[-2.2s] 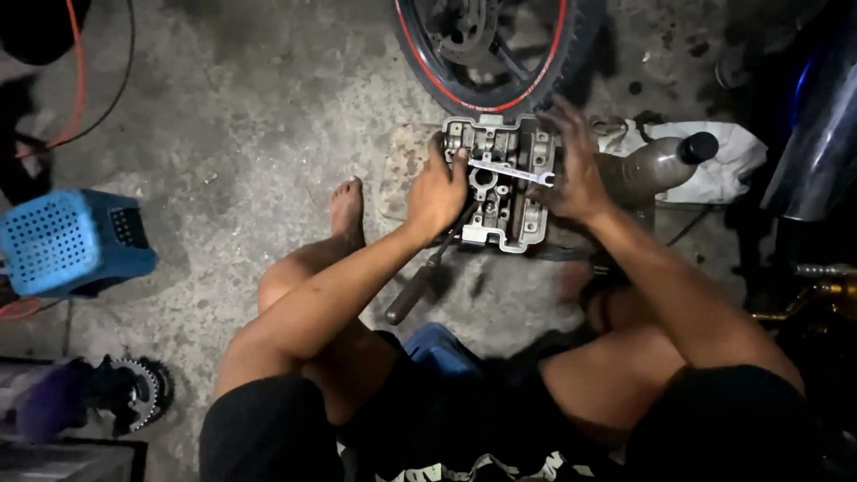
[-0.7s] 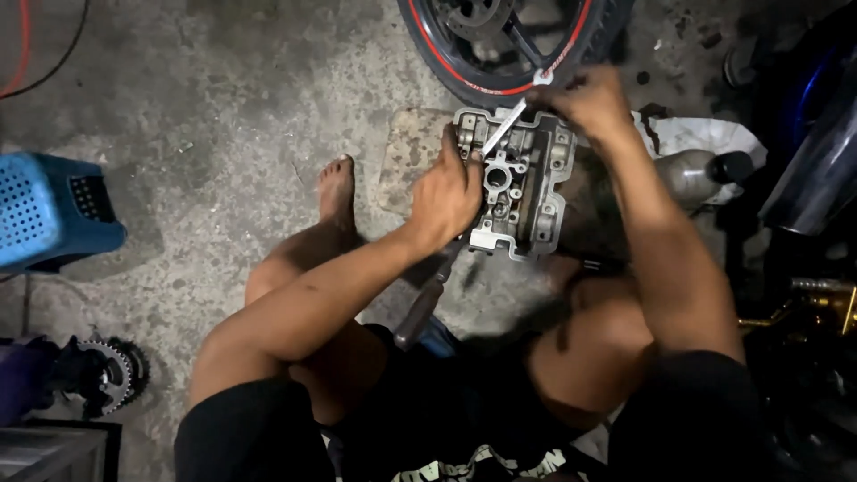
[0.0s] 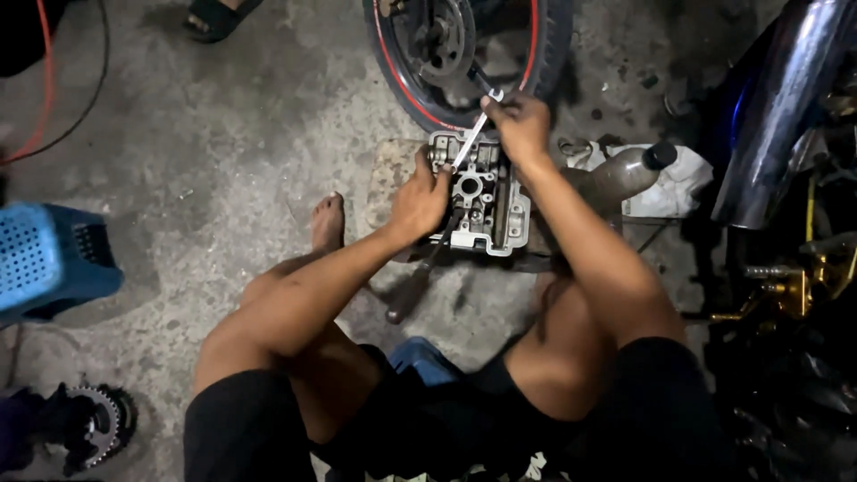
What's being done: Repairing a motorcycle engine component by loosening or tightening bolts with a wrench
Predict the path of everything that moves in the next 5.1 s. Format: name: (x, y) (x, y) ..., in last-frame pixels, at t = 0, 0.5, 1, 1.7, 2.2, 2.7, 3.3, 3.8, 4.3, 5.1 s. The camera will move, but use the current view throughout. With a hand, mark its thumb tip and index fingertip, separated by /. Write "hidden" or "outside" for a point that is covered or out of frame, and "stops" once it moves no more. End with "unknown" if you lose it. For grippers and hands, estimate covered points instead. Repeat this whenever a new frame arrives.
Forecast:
silver combination wrench: (475, 130) (491, 132) (514, 166) (488, 198) (473, 204) (472, 200) (469, 203) (471, 200) (473, 198) (481, 184)
left hand: (445, 168)/(428, 150) (434, 163)/(427, 138) (454, 178)/(449, 146) (458, 185)/(464, 167) (448, 183)/(461, 169) (442, 172)/(452, 139) (446, 182)/(428, 159) (450, 182)/(428, 159) (447, 181)/(427, 153) (450, 182)/(426, 151)
right hand: (484, 99)/(489, 103) (503, 105)/(519, 98) (536, 158)/(544, 150) (501, 214)/(504, 200) (477, 221)/(488, 217) (476, 210)/(486, 205) (465, 231)/(460, 218) (480, 222)/(474, 198) (469, 212)/(468, 197) (485, 194)/(486, 186)

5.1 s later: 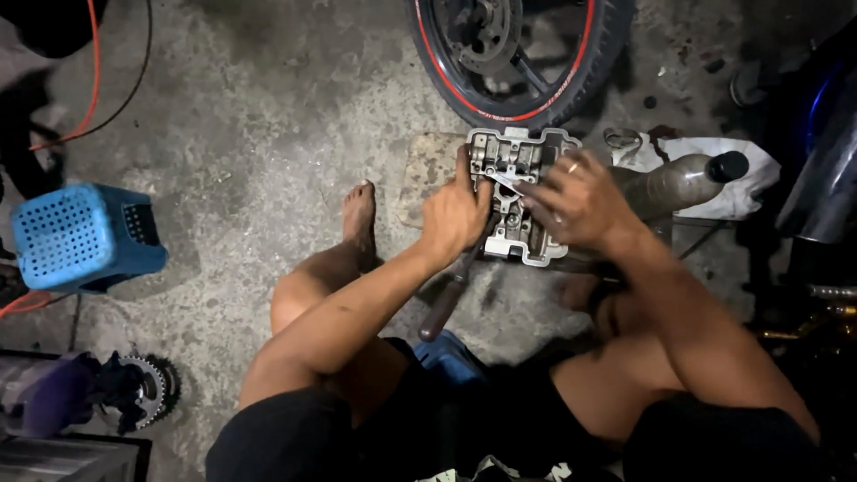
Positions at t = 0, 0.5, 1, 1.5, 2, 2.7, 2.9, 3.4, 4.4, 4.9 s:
silver combination wrench: (518, 189) (526, 183) (523, 147) (505, 141) (488, 155) (452, 171) (443, 186) (448, 206) (503, 171) (534, 152)
left hand: (485, 183)/(461, 148) (485, 186)/(459, 149) (482, 189)/(459, 154) (492, 197)/(457, 155) (513, 200)/(458, 153) (501, 204)/(478, 176) (493, 209)/(473, 175) (485, 208)/(468, 161) (485, 186)/(465, 146) (488, 167)/(496, 157)
right hand: (522, 200)/(523, 191) (531, 187)/(564, 126) (526, 120)/(548, 110) (505, 100)/(530, 100) (481, 96)/(484, 103) (399, 184)/(408, 183) (385, 207)/(392, 194) (425, 227)/(416, 216) (550, 172)/(539, 148) (564, 138)/(563, 120)

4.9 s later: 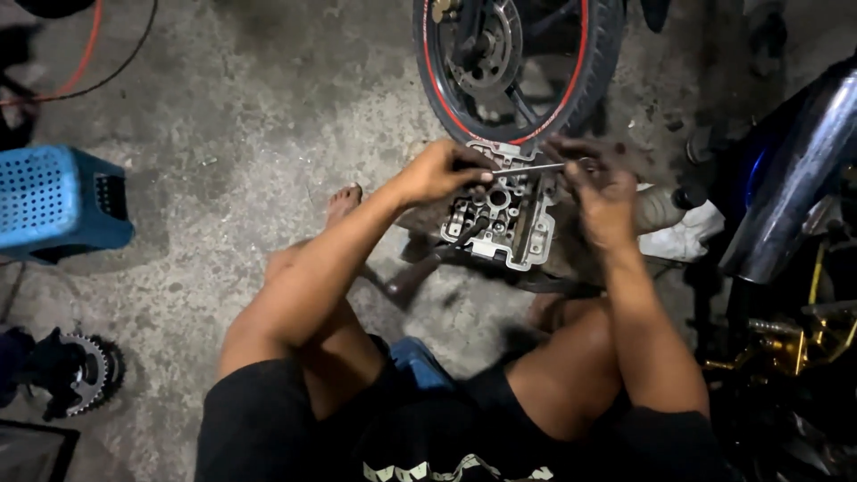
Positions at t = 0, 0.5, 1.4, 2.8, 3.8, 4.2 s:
silver combination wrench: (533, 169) (526, 195) (512, 204) (510, 156) (459, 147) (477, 86)
left hand: (489, 178)/(496, 171) (481, 185)/(487, 178) (481, 196)/(485, 171) (488, 220)/(495, 169) (493, 209)/(496, 179) (474, 184)/(449, 128)
right hand: (561, 159)/(562, 143) (539, 191)/(540, 187) (503, 213)/(509, 203) (499, 91)/(508, 99) (432, 126)/(439, 129) (489, 59)/(499, 43)

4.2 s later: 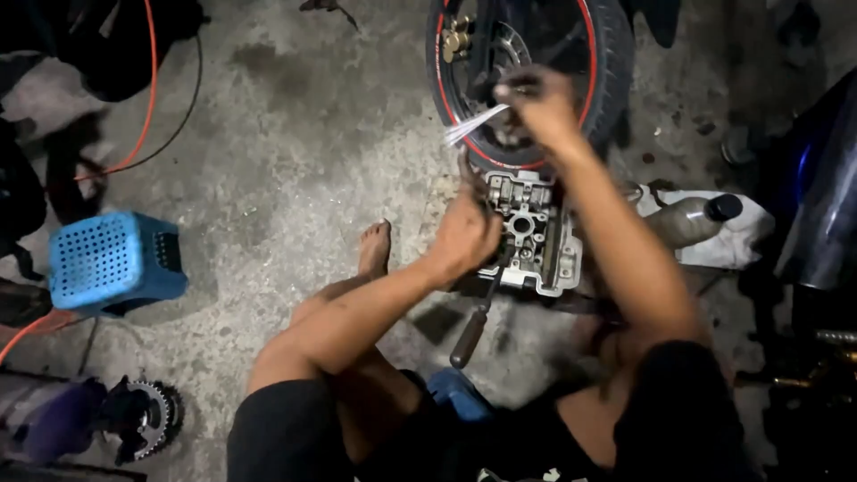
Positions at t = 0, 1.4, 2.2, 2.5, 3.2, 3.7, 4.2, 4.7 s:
silver combination wrench: (486, 116) (540, 224) (528, 222) (526, 220) (523, 222) (542, 200) (527, 176) (475, 180)
left hand: (491, 211)/(461, 159) (511, 212)/(509, 199) (500, 204)/(495, 201) (500, 202)/(498, 196) (504, 206)/(500, 201) (502, 207)/(497, 201) (512, 220)/(497, 207) (513, 224)/(503, 215)
right hand: (494, 91)/(503, 75) (537, 229)/(528, 219) (527, 235)/(520, 223) (524, 243)/(513, 222) (528, 232)/(511, 222) (551, 155)/(561, 173) (535, 89)/(540, 107) (430, 145)/(446, 149)

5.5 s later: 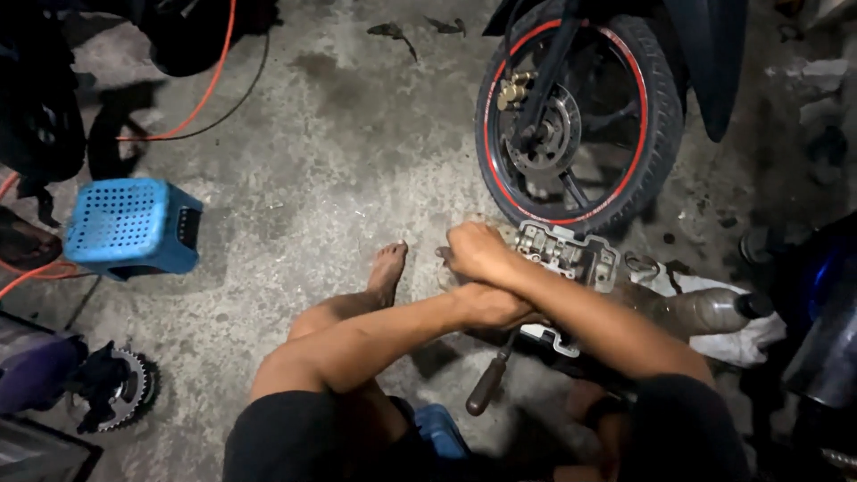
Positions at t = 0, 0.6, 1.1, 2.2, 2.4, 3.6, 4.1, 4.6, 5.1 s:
silver combination wrench: (484, 302) (465, 362) (465, 362) (514, 411) (522, 419) (583, 223) (562, 268) (561, 277) (565, 277)
left hand: (543, 309)/(535, 307) (519, 284)/(517, 272) (518, 262)/(530, 254) (528, 260)/(542, 256) (524, 255)/(540, 248) (545, 247)/(553, 231) (529, 250)/(529, 242) (527, 269)/(526, 259) (528, 257)/(525, 254)
right hand: (439, 253)/(456, 251) (525, 260)/(524, 243) (474, 390)/(461, 371) (480, 398)/(483, 384) (514, 430)/(517, 415) (595, 217)/(614, 210) (568, 269)/(566, 259) (567, 282)/(569, 274) (563, 280)/(565, 270)

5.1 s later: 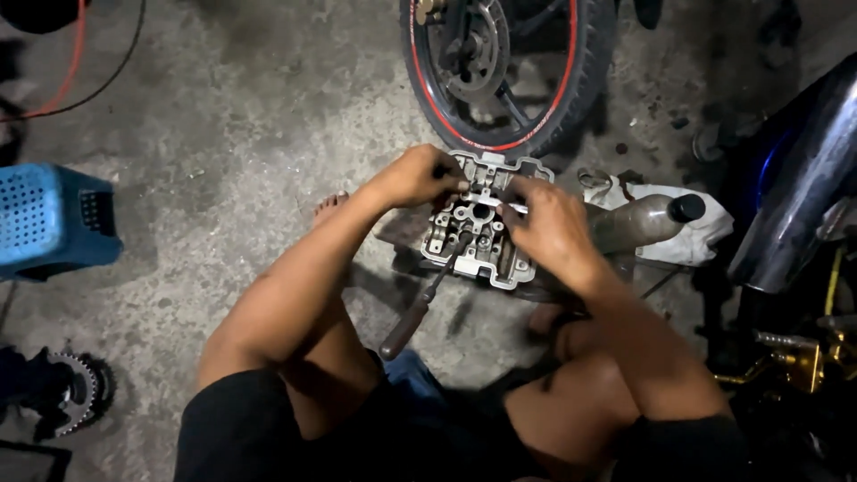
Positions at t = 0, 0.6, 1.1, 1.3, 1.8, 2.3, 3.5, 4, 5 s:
silver combination wrench: (502, 205) (487, 215) (486, 214) (486, 218) (499, 199) (510, 184) (437, 162) (433, 210) (505, 167)
left hand: (466, 189)/(464, 186) (467, 193)/(466, 187) (469, 192)/(467, 190) (468, 192)/(467, 186) (466, 189)/(463, 185) (467, 187)/(470, 179) (417, 206)/(411, 198) (380, 148)/(376, 144) (464, 205)/(477, 173)
right hand: (503, 208)/(506, 197) (487, 242)/(477, 215) (483, 234)/(479, 216) (488, 240)/(481, 205) (507, 209)/(499, 197) (521, 196)/(534, 160) (431, 153)/(432, 145) (387, 247)/(405, 235) (528, 149)/(540, 139)

